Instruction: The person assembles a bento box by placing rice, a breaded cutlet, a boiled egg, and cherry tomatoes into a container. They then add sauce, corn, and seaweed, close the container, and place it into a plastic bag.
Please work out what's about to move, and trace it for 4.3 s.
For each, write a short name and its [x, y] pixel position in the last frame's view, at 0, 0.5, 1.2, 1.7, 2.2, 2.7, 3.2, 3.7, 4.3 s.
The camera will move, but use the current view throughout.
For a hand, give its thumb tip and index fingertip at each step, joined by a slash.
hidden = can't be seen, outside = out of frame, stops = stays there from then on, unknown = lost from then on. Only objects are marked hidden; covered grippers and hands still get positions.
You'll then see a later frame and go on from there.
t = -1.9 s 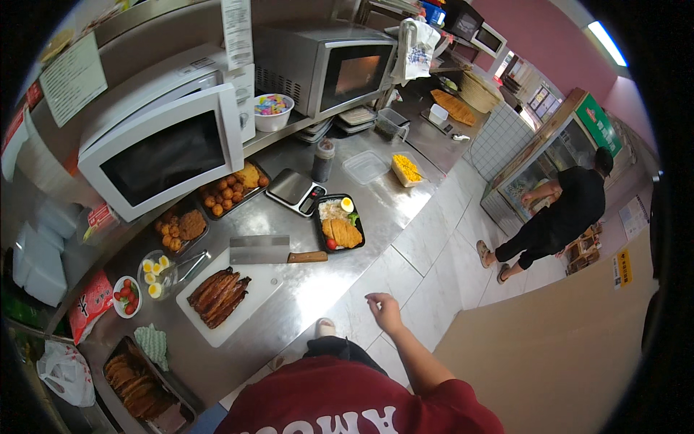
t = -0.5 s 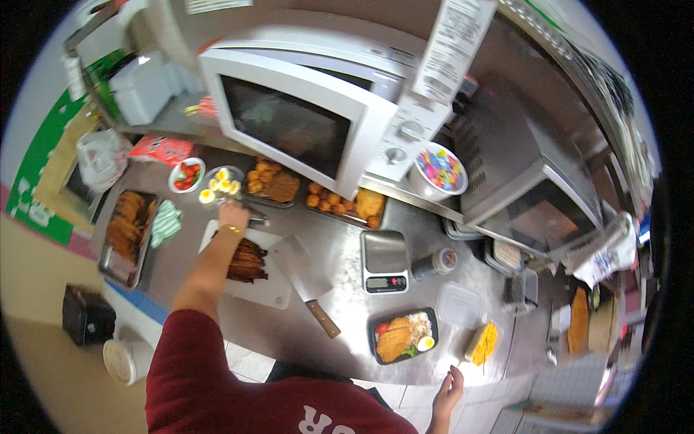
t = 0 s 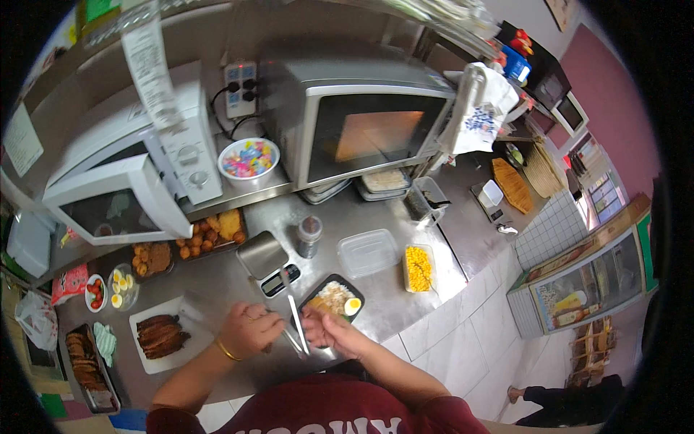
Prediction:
metal tongs with teal grips: [293, 323] [309, 318] [358, 315] [352, 323] [339, 385] outside [349, 368] [374, 350] [460, 171]
silver microwave door: [374, 132] [353, 133] [404, 186] [404, 186] [404, 186] [404, 186] [404, 186] [404, 186] [408, 201]
clear round plastic bowl: hidden hidden hidden [362, 122] [362, 122] [331, 129] [327, 130] [332, 135] [375, 151]
braised pork pieces: hidden hidden hidden [362, 121] [362, 121] [330, 129] [327, 129] [331, 134] [374, 150]
left hand: [269, 325]/[275, 322] [321, 323]/[322, 316] [366, 315]/[349, 290] [368, 319]/[348, 296] [361, 373]/[333, 356] [359, 423]/[325, 417] [376, 364]/[341, 356] [393, 334]/[370, 322] [468, 189]/[470, 181]
right hand: [329, 313]/[312, 305] [427, 151]/[417, 154] [433, 232]/[433, 221] [429, 261]/[427, 264] [386, 143]/[382, 143] [346, 128]/[346, 133] [343, 126]/[344, 132] [349, 132]/[351, 138] [379, 161]/[375, 164]

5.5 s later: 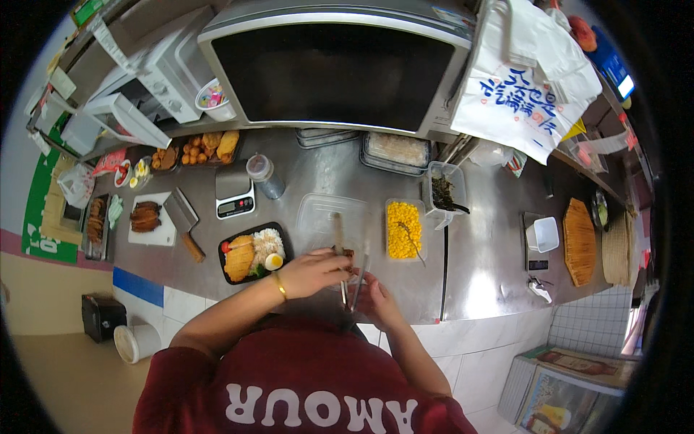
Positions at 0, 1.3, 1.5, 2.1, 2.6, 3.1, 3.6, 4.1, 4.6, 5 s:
metal tongs with teal grips: [348, 266] [374, 236] [352, 230] [278, 259] [280, 256] [295, 250] [309, 246] [285, 255] [287, 260] [298, 236]
clear round plastic bowl: [340, 264] [224, 246] [200, 246] [212, 239] [226, 231] [217, 227] [222, 232] [221, 233] [201, 225] [182, 224]
braised pork pieces: hidden [231, 248] [210, 248] [228, 244] [244, 236] [246, 239] [257, 242] [266, 242] [273, 241] [272, 243]
left hand: [333, 279]/[349, 273] [209, 257]/[212, 240] [190, 256]/[194, 241] [206, 248]/[209, 231] [222, 249]/[221, 233] [217, 249]/[216, 233] [218, 251]/[217, 234] [217, 251]/[214, 234] [195, 246]/[190, 233] [177, 246]/[174, 235]
right hand: [363, 283]/[356, 277] [360, 254]/[363, 257] [335, 249]/[341, 252] [285, 280]/[292, 273] [284, 273]/[285, 278] [300, 264]/[305, 268] [314, 259]/[321, 259] [293, 269]/[304, 265] [293, 273]/[302, 275] [304, 251]/[313, 244]

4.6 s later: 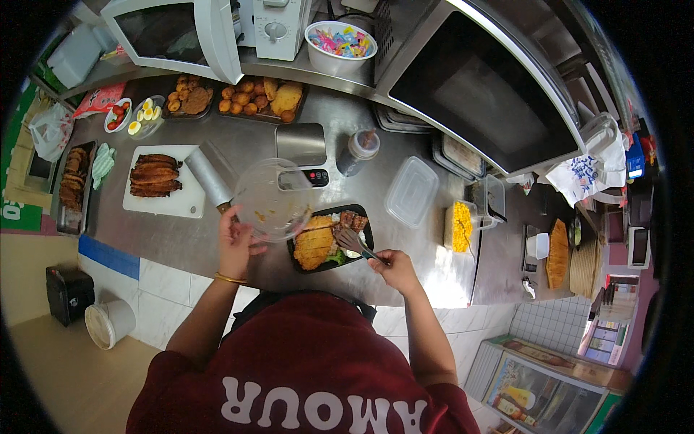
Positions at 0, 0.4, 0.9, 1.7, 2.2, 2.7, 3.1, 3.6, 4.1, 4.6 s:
metal tongs with teal grips: [359, 246] [381, 224] [375, 221] [376, 225] [365, 220] [366, 231] [355, 232] [354, 234] [362, 231] [257, 170]
clear round plastic bowl: [273, 200] [234, 194] [223, 189] [243, 154] stops
left hand: [249, 225]/[240, 206] [215, 223]/[206, 207] [206, 219]/[198, 206] [231, 188]/[221, 180] [225, 208]/[221, 200] [229, 215]/[227, 207] [225, 215]/[224, 208] [220, 216]/[220, 210] [223, 217]/[223, 211] [234, 250]/[234, 245]
right hand: [370, 261]/[374, 262] [392, 241]/[397, 234] [388, 238]/[395, 228] [387, 243]/[394, 240] [380, 231]/[388, 228] [381, 247]/[391, 250] [365, 248]/[376, 249] [366, 249]/[377, 250] [374, 247]/[385, 244] [270, 198]/[279, 178]

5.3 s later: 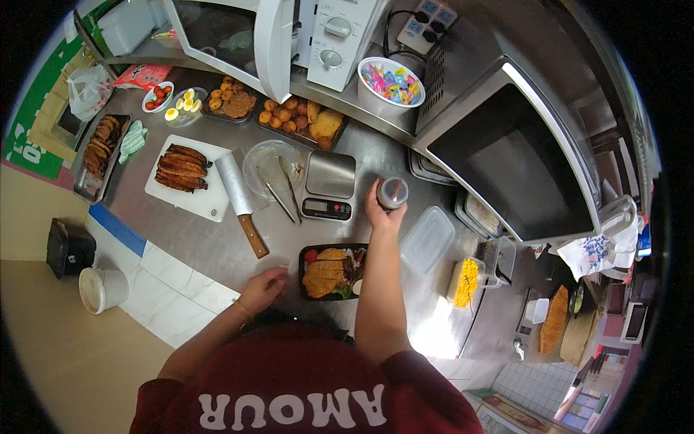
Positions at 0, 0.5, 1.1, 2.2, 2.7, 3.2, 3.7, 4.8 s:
black bento box with food: [333, 272] [363, 280] [365, 290] stops
dark sauce squeeze bottle: [390, 195] [529, 368] [395, 277] [424, 301] [412, 290] [445, 297] [423, 299] [426, 307]
left hand: [282, 284]/[285, 270] [327, 274]/[331, 255] [377, 285]/[406, 262] [411, 297]/[432, 285] [398, 289]/[418, 270] [432, 294]/[450, 277] [406, 292]/[423, 276] [304, 268]/[306, 261]
right hand: [405, 193]/[393, 182] [524, 390]/[561, 349] [386, 269]/[405, 262] [413, 291]/[425, 289] [399, 280]/[418, 273] [434, 288]/[447, 282] [408, 288]/[421, 283] [441, 304]/[429, 295]

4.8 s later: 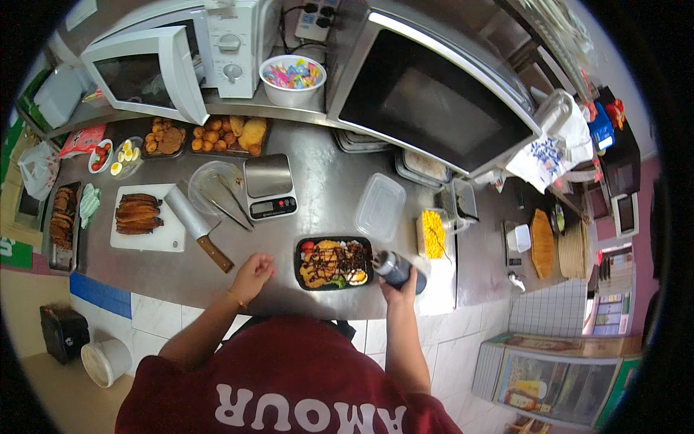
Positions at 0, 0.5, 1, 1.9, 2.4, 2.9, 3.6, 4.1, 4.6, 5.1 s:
black bento box with food: [334, 264] [334, 264] [334, 264] [411, 276] [403, 279] stops
dark sauce squeeze bottle: [398, 271] [329, 184] [313, 176] stops
clear container of corn: [433, 233] [433, 233] [433, 233] [433, 233] [426, 232] [419, 223] stops
metal spoon: [439, 242] [439, 242] [439, 242] [450, 232] [449, 245] [430, 237] [438, 263] [440, 283] [423, 289] [440, 238]
left hand: [270, 269]/[271, 263] [261, 288]/[264, 282] [283, 269]/[287, 257] [368, 263]/[370, 245] [408, 211]/[406, 202] [394, 234]/[385, 221] [358, 266]/[359, 254] [362, 272]/[362, 261] [362, 270]/[362, 262] [353, 269]/[351, 263]
right hand: [415, 265]/[400, 261] [334, 184]/[323, 176] [382, 242]/[382, 241] [449, 248]/[450, 242] [448, 260]/[447, 257] [428, 242]/[424, 247] [444, 279]/[439, 283] [439, 303]/[438, 299] [418, 306]/[420, 296] [446, 250]/[445, 248]

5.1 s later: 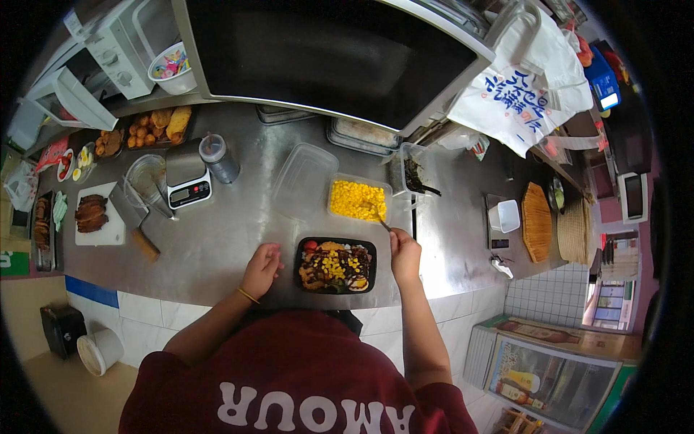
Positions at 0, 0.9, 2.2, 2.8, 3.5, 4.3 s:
metal spoon: [380, 218] [377, 273] [367, 174] stops
black plastic spoon: [427, 189] [427, 189] [418, 189] [419, 185] [421, 185] [350, 280]
left hand: [277, 255]/[278, 248] [305, 220]/[306, 214] [397, 194]/[401, 167] [397, 189]/[401, 156] [351, 205]/[348, 176] [302, 297]/[298, 240]
right hand: [394, 232]/[394, 229] [387, 298]/[388, 291] [417, 190]/[425, 182] [425, 198]/[422, 189] [435, 190]/[429, 189] [364, 304]/[364, 294]

